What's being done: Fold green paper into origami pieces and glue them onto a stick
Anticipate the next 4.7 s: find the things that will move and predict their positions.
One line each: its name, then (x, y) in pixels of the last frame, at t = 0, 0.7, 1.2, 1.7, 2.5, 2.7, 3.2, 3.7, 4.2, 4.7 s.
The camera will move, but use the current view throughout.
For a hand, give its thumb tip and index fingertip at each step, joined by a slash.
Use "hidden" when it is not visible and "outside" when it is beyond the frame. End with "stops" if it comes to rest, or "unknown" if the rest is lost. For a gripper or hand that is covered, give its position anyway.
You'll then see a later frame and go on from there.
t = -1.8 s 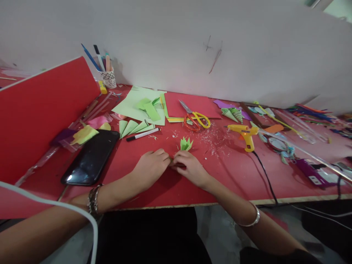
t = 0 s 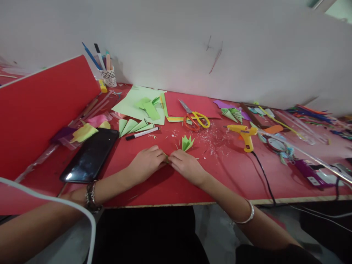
rolled green paper piece: (167, 160) (166, 159) (167, 159) (165, 158) (164, 152) (161, 155) (165, 152) (160, 155) (167, 155) (160, 154)
left hand: (166, 163)/(163, 162) (165, 161)/(164, 161) (164, 163)/(162, 161) (165, 160)/(164, 160) (159, 152)/(159, 155) (160, 154)/(160, 157) (161, 152)/(156, 154) (161, 156)/(156, 163) (162, 155)/(156, 156) (157, 157)/(152, 160)
right hand: (170, 163)/(169, 164) (169, 163)/(169, 164) (169, 161)/(169, 161) (168, 161)/(168, 162) (170, 153)/(168, 154) (170, 154)/(169, 155) (168, 152)/(171, 159) (170, 156)/(170, 156) (169, 151)/(175, 163) (167, 158)/(169, 157)

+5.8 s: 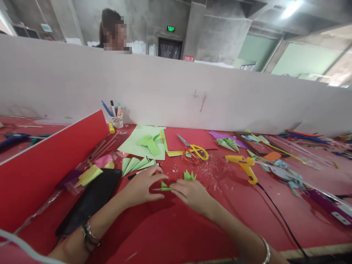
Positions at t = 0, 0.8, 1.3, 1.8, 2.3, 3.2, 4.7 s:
rolled green paper piece: (164, 188) (171, 194) (170, 194) (169, 193) (171, 194) (172, 192) (169, 195)
left hand: (162, 194)/(167, 181) (167, 200)/(167, 199) (169, 195)/(166, 197) (167, 195)/(167, 195) (166, 195)/(166, 197) (163, 193)/(165, 193) (168, 198)/(164, 198)
right hand: (173, 191)/(171, 191) (174, 198)/(175, 200) (173, 195)/(172, 197) (173, 197)/(172, 199) (174, 194)/(172, 196) (174, 191)/(171, 194) (172, 197)/(174, 198)

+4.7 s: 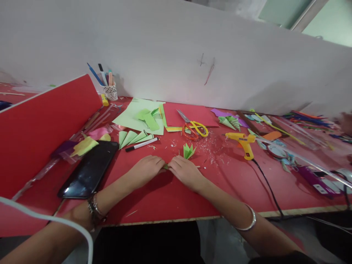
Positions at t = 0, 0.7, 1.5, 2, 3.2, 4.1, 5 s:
rolled green paper piece: (166, 167) (164, 152) (164, 155) (163, 151) (164, 151) (163, 152) (160, 164)
thin wooden stick: (185, 167) (184, 145) (187, 156) (190, 154) hidden hidden hidden
left hand: (165, 169)/(161, 170) (164, 152)/(158, 156) (161, 155)/(157, 159) (162, 156)/(159, 153) (164, 151)/(160, 163) (163, 150)/(157, 163) (164, 162)/(158, 172)
right hand: (169, 169)/(171, 170) (167, 153)/(166, 151) (168, 156)/(169, 159) (171, 155)/(171, 158) (168, 157)/(166, 157) (170, 156)/(174, 158) (169, 166)/(172, 169)

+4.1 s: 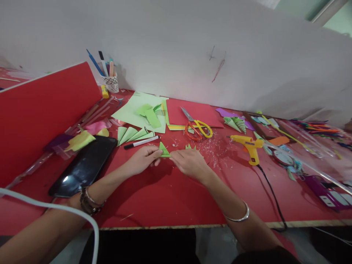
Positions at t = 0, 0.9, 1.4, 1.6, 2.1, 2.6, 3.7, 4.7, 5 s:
rolled green paper piece: (164, 152) (161, 165) (164, 169) (166, 173) (163, 165) (167, 170) (166, 165) (177, 171) (174, 165)
left hand: (164, 151)/(157, 164) (164, 164)/(158, 173) (166, 169)/(156, 176) (167, 175)/(159, 175) (166, 161)/(157, 173) (166, 169)/(159, 171) (165, 167)/(156, 168) (172, 170)/(162, 169) (169, 163)/(158, 160)
right hand: (171, 157)/(175, 159) (169, 168)/(172, 171) (169, 170)/(174, 175) (171, 172)/(176, 178) (169, 162)/(169, 163) (169, 171)/(174, 176) (169, 167)/(172, 168) (174, 169)/(182, 178) (173, 165)/(176, 170)

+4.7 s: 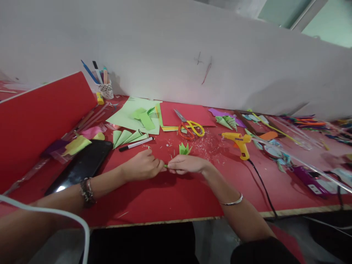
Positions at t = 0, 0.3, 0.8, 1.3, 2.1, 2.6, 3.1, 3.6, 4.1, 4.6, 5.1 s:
rolled green paper piece: (165, 166) (163, 160) (149, 149) stops
folded green paper triangle: (184, 150) (184, 150) (184, 150) (182, 154) (167, 145) (165, 158) (159, 160) (158, 161) (159, 166) (158, 159) (162, 162)
thin wooden stick: hidden hidden (183, 136) (181, 142) (178, 140) (170, 142) (171, 141) (166, 146) (151, 158) (157, 154) hidden
left hand: (165, 168)/(156, 167) (162, 162)/(152, 160) (149, 153)/(143, 147) (148, 156)/(151, 140) (152, 155)/(154, 140) (160, 158)/(162, 146) unknown
right hand: (167, 167)/(175, 175) (166, 163)/(170, 168) (184, 141)/(188, 147) (185, 152)/(182, 148) (176, 151)/(176, 150) (167, 153)/(173, 156) (165, 156)/(167, 154) (163, 161)/(163, 159) (159, 173)/(159, 164) (160, 166)/(158, 152) (160, 167)/(158, 161)

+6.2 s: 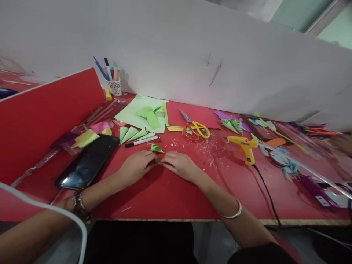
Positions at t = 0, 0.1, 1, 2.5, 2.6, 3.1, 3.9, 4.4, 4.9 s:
thin wooden stick: (166, 163) (166, 163) (167, 163) (172, 161) (172, 161) (172, 161) (172, 160) (175, 163) (175, 163)

